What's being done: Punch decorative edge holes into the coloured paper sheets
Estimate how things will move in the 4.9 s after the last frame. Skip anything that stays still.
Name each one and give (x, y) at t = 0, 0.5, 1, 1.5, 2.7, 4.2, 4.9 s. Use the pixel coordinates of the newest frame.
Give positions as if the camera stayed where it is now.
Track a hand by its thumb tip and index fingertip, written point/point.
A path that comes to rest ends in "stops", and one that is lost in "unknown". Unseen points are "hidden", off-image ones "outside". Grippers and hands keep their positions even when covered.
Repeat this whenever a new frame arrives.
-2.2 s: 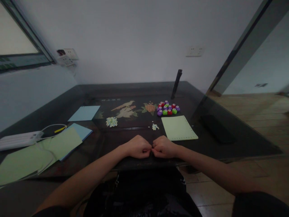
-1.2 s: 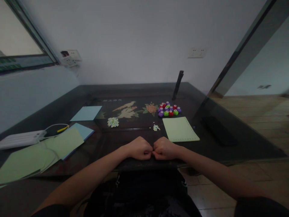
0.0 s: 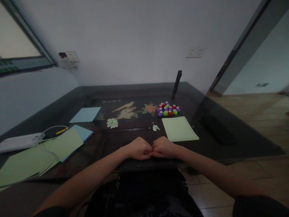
left hand: (149, 155)/(144, 155) (153, 157)/(147, 157) (154, 157)/(149, 158) (152, 157)/(148, 157) (153, 154)/(148, 155) (153, 152)/(148, 154) (154, 147)/(147, 151)
right hand: (150, 155)/(156, 155) (151, 163)/(157, 158) (150, 166)/(158, 158) (148, 160)/(157, 156) (148, 156)/(156, 154) (147, 153)/(155, 153) (158, 144)/(161, 148)

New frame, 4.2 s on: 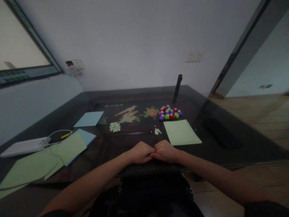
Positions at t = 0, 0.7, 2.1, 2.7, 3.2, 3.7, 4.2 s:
left hand: (155, 156)/(150, 158) (157, 151)/(149, 155) (152, 116)/(152, 114) (134, 116)/(136, 115) (131, 119)/(134, 115) (137, 111)/(138, 107) (126, 111)/(128, 110)
right hand: (150, 157)/(157, 157) (160, 148)/(164, 152) (181, 115)/(172, 127) (178, 117)/(171, 128) (176, 117)/(170, 128) (174, 118)/(169, 129) (174, 119)/(169, 130)

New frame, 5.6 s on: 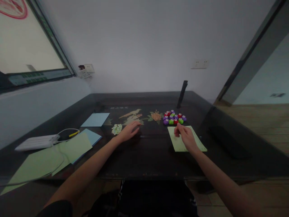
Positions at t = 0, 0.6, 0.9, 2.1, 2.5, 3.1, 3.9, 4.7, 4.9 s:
stack of green punched paper sheets: (186, 139) (187, 139) (187, 139) (156, 127) stops
left hand: (139, 129)/(143, 126) (179, 147)/(181, 137) (179, 147)/(180, 138) (146, 123)/(144, 115) (146, 124)/(147, 113) (146, 125)/(148, 116) (145, 125)/(148, 119) (144, 126)/(144, 122) (144, 125)/(142, 119)
right hand: (178, 123)/(175, 133) (187, 125)/(187, 126) (182, 126)/(186, 128) (164, 124)/(165, 119) (165, 124)/(168, 114) (170, 122)/(166, 116) (166, 124)/(165, 124) (169, 126)/(162, 125) (169, 126)/(163, 124)

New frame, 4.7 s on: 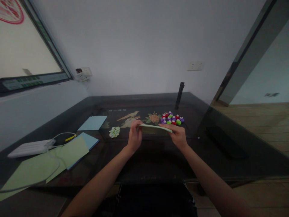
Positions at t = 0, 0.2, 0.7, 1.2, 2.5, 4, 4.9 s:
stack of green punched paper sheets: (154, 129) (154, 129) (154, 130) (155, 128) (143, 139) (140, 144) (140, 144)
bunch of colourful mini craft punches: (173, 119) (173, 119) (173, 119) (173, 119) (173, 119) (172, 117) (152, 118)
left hand: (141, 128)/(141, 125) (141, 128)/(139, 122) (144, 127)/(143, 122) (144, 128)/(144, 124) (134, 136)/(131, 142) (171, 118)/(170, 113) (152, 118)/(153, 115)
right hand: (166, 128)/(159, 127) (166, 128)/(160, 126) (164, 125)/(162, 125) (163, 126)/(162, 124) (158, 136)/(157, 132) (171, 115)/(169, 113) (152, 115)/(151, 114)

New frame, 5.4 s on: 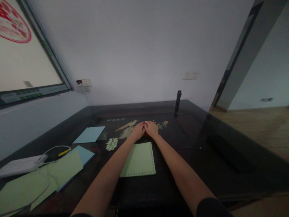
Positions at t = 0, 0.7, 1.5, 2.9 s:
bunch of colourful mini craft punches: (145, 128) (142, 129) (142, 131) (140, 133)
left hand: (145, 127)/(146, 125) (140, 127)/(141, 123) (140, 126)/(143, 126) (164, 208)/(157, 204)
right hand: (145, 124)/(145, 124) (144, 123)/(143, 122) (141, 137)/(142, 126) (159, 188)/(166, 191)

